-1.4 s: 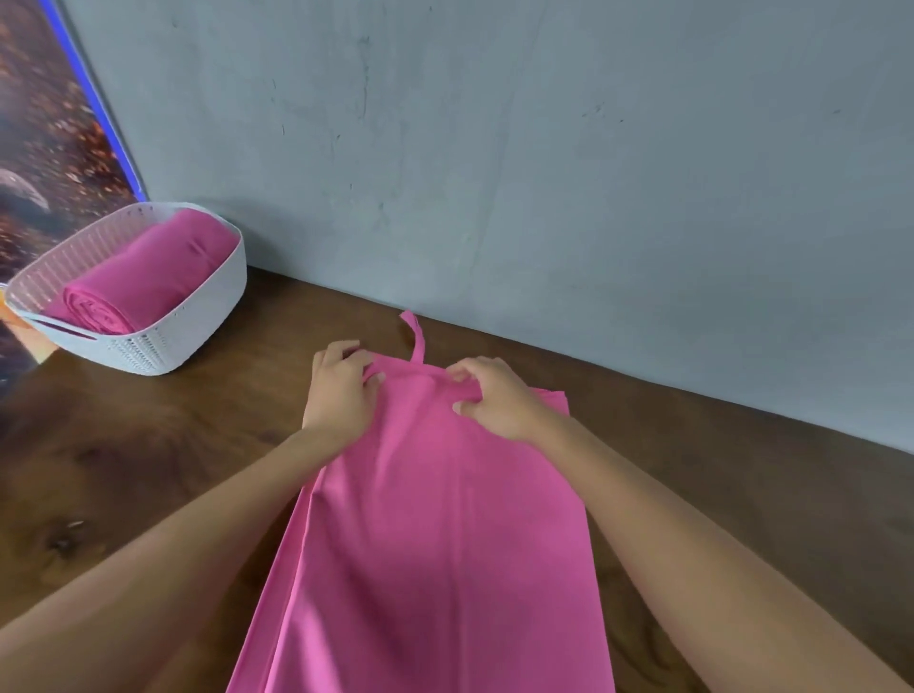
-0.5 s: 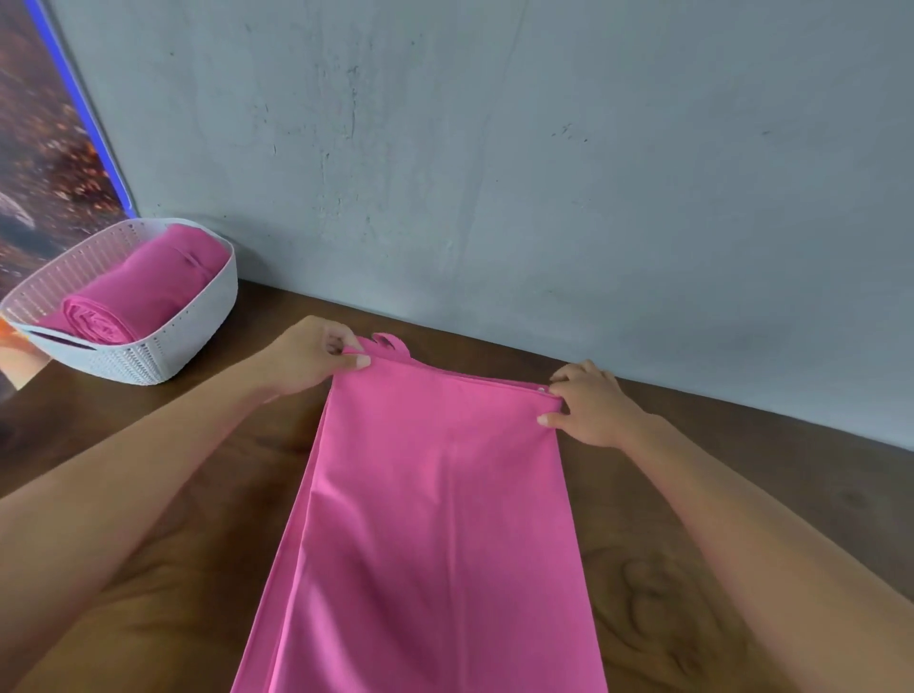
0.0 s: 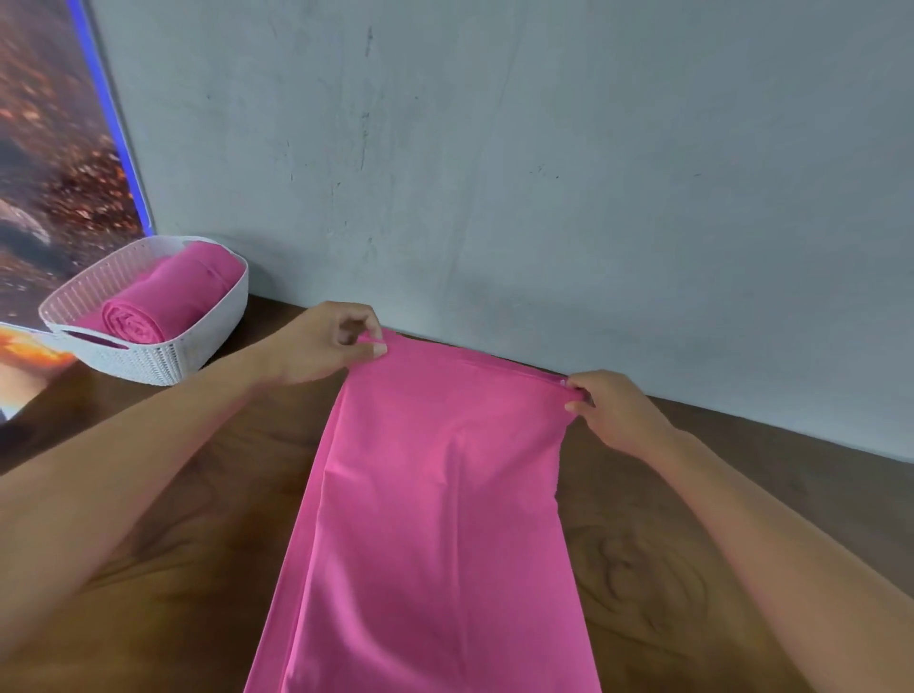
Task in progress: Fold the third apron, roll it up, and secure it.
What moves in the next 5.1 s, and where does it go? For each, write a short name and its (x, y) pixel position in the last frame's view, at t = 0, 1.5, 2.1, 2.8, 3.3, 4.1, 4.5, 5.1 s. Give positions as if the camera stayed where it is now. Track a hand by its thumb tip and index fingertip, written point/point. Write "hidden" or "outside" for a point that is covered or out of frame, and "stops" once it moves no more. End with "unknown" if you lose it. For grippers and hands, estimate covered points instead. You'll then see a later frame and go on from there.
pink apron: (436, 572) outside outside outside outside outside outside outside
left hand: (390, 348)/(381, 348) (331, 648)/(325, 657) outside outside outside outside outside outside
right hand: (570, 402)/(563, 388) outside outside outside outside outside outside outside

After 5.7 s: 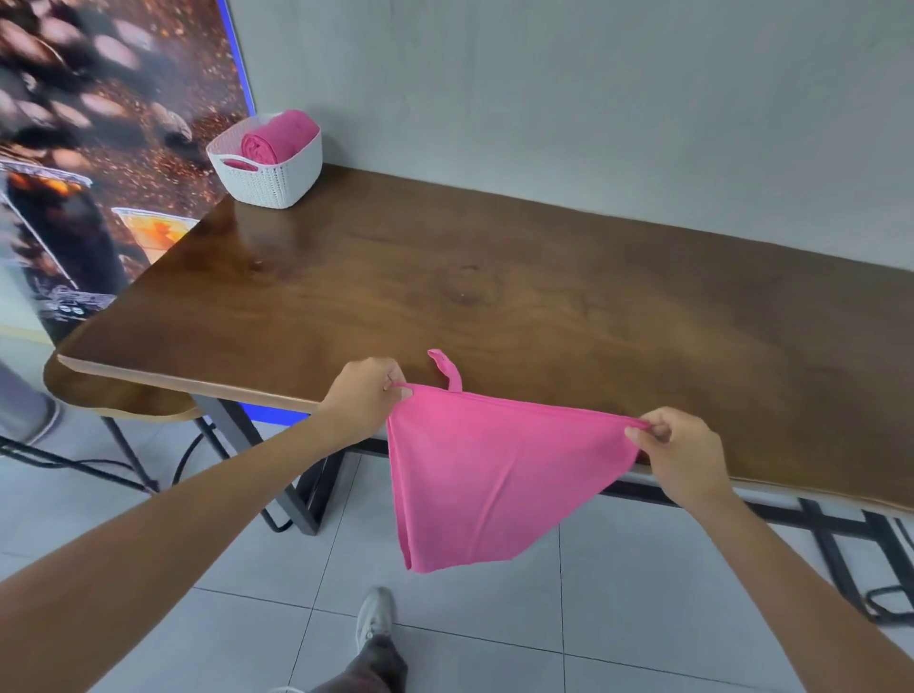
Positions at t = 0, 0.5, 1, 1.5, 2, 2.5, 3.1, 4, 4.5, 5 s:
pink apron: (493, 474) (514, 435) (521, 413) (532, 397) (546, 359) (544, 335) (544, 328) (547, 342) stops
left hand: (404, 391)/(398, 396) (426, 355)/(418, 356) (453, 290)/(443, 295) (471, 255)/(460, 261) (485, 217)/(476, 221) (493, 193)/(481, 199) (520, 232)/(500, 214) (546, 264)/(537, 245) (546, 267)/(535, 248) (591, 289)/(602, 274)
right hand: (631, 432)/(633, 437) (621, 396)/(626, 401) (618, 328)/(622, 334) (620, 290)/(627, 291) (618, 243)/(623, 253) (615, 216)/(626, 229) (622, 215)/(635, 229) (642, 307)/(656, 325) (683, 408)/(693, 431) (685, 415)/(686, 439)

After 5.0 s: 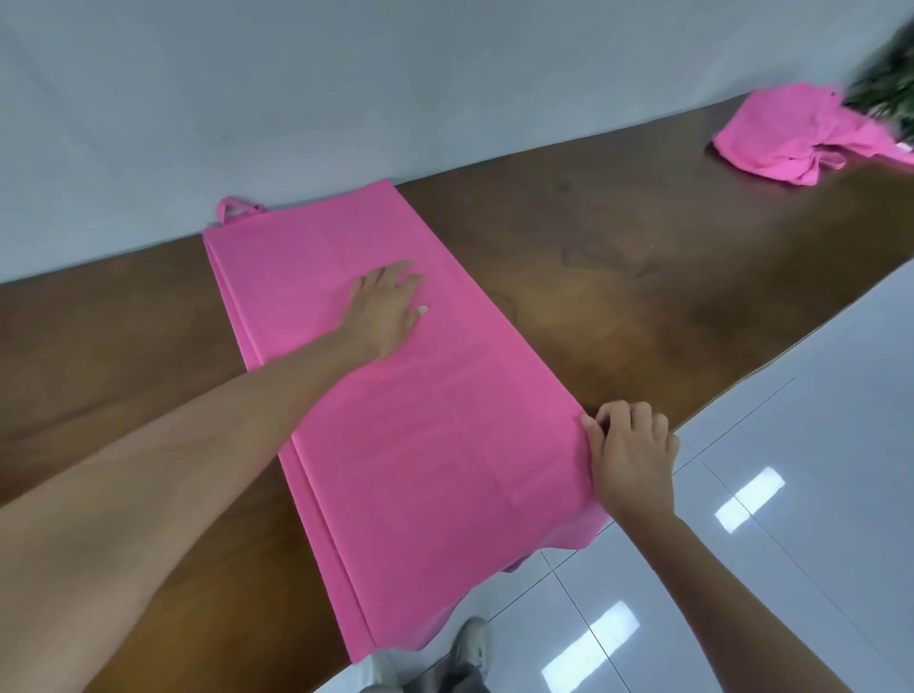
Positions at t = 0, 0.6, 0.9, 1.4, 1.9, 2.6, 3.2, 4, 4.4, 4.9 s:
pink apron: (411, 414) (434, 410) (433, 407) (443, 422) (442, 444) (334, 507) (343, 493) (347, 508) (340, 528) (329, 519)
left hand: (419, 308)/(419, 279) (464, 272)/(464, 273) (455, 268)/(455, 270) (423, 258)/(431, 263) (407, 248)/(395, 248) (253, 282)/(241, 282) (334, 394)/(329, 342) (402, 528)/(391, 448) (416, 573)/(396, 493) (240, 424)/(212, 402)
right hand: (595, 415)/(604, 433) (590, 412)/(600, 432) (598, 425)/(603, 448) (635, 485)/(631, 493) (635, 552)/(639, 552) outside outside/(420, 681) (474, 603)/(472, 560) (466, 538)/(458, 505) (401, 459)/(397, 433)

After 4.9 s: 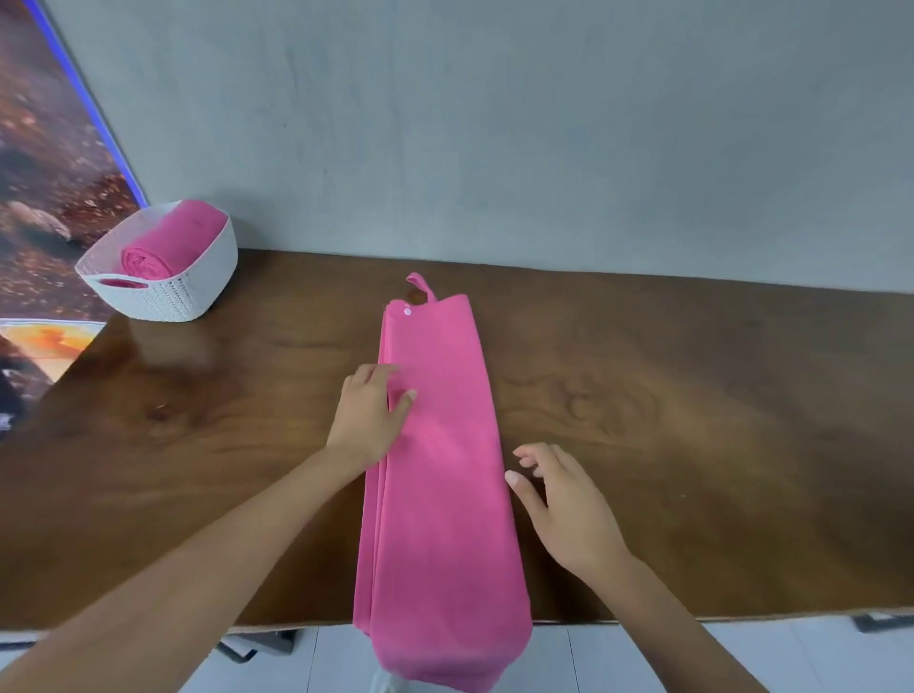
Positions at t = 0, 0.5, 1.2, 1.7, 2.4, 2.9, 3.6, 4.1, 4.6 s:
pink apron: (440, 493) (438, 460) (433, 408) (437, 405) (429, 402) (415, 404) (415, 428) (434, 495) (476, 611)
left hand: (409, 394)/(396, 372) (405, 308)/(389, 310) (417, 316)/(412, 312) (406, 308)/(388, 316) (409, 294)/(391, 307) (388, 312)/(380, 315) (387, 332)/(392, 340) (414, 402)/(409, 398) (473, 665)/(446, 654)
right hand: (514, 475)/(515, 456) (479, 384)/(485, 373) (450, 302)/(443, 282) (451, 309)/(463, 308) (459, 299)/(461, 301) (467, 298)/(460, 291) (469, 344)/(483, 335) (515, 411)/(538, 412) (601, 653)/(589, 655)

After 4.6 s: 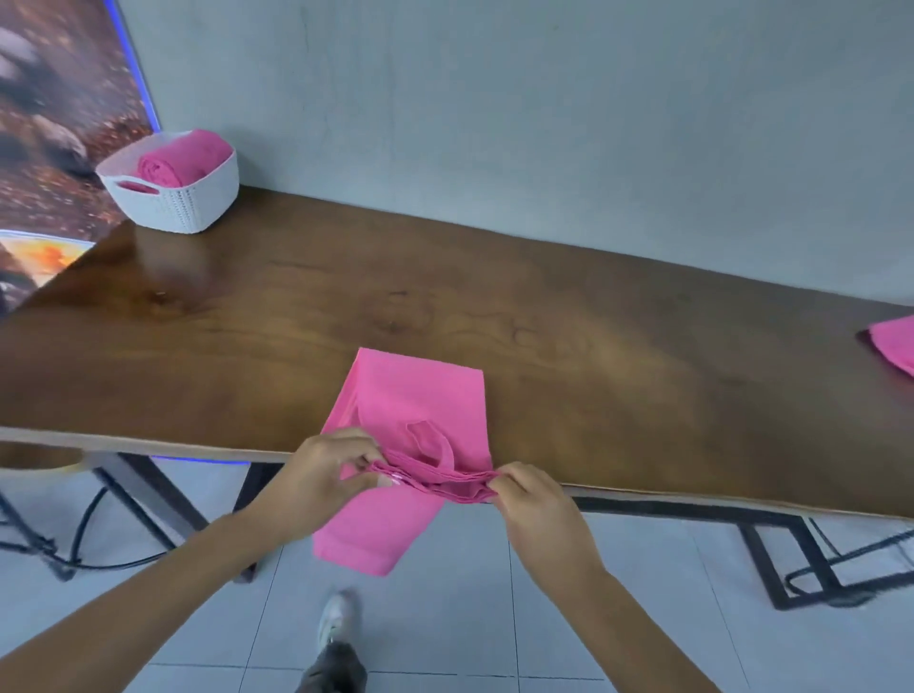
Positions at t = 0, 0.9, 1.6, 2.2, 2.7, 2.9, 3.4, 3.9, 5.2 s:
pink apron: (407, 450) outside outside outside outside (493, 651) (463, 572) (445, 524) (473, 442)
left hand: (398, 480)/(379, 476) (451, 510)/(424, 508) (487, 515)/(455, 517) (529, 514)/(490, 508) (495, 545)/(462, 536) (483, 548)/(447, 535) (449, 503)/(425, 493) (433, 456)/(412, 434) (448, 328)/(436, 328)
right hand: (505, 502)/(494, 499) (530, 637)/(570, 643) (612, 663)/(627, 661) (643, 635)/(635, 627) (622, 541)/(641, 563) (605, 543)/(622, 564) (572, 508)/(581, 520) (534, 461)/(541, 463) (512, 343)/(519, 347)

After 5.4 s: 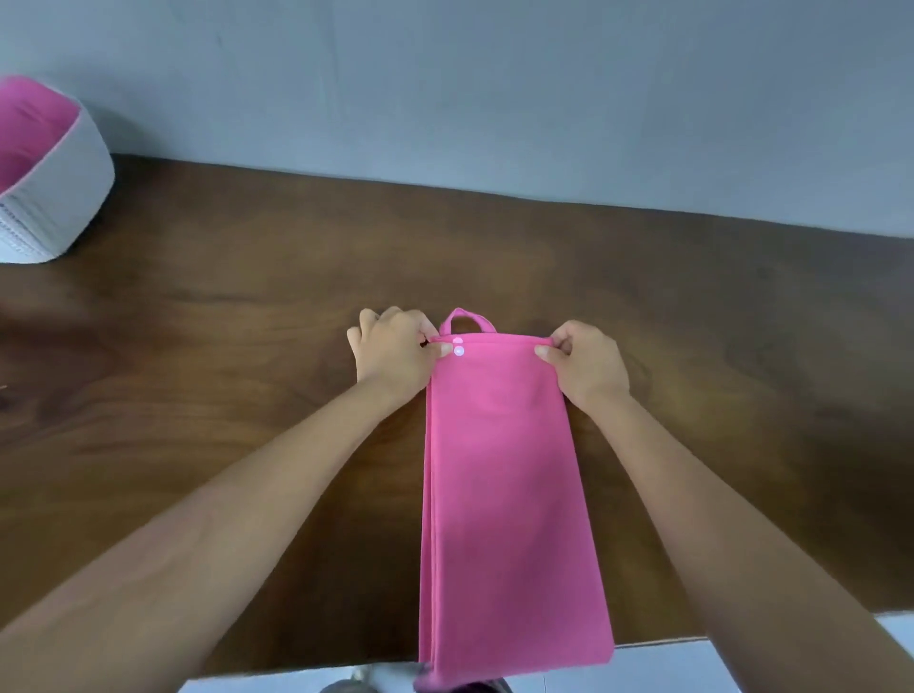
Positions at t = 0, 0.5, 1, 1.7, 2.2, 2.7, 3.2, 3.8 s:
pink apron: (507, 529) (506, 413) (495, 381) (499, 362) (519, 390) (515, 416) (522, 424) (588, 422)
left hand: (455, 342)/(438, 342) (458, 241)/(463, 232) (461, 225)/(457, 206) (485, 217)/(480, 205) (503, 240)/(489, 206) (525, 255)/(513, 229) (533, 298)/(539, 263) (501, 288)/(478, 250)
right hand: (541, 347)/(551, 354) (527, 248)/(536, 254) (522, 221)/(530, 225) (517, 193)/(524, 200) (544, 269)/(552, 300) (614, 473)/(615, 504) (675, 609)/(669, 633) (762, 481)/(787, 514)

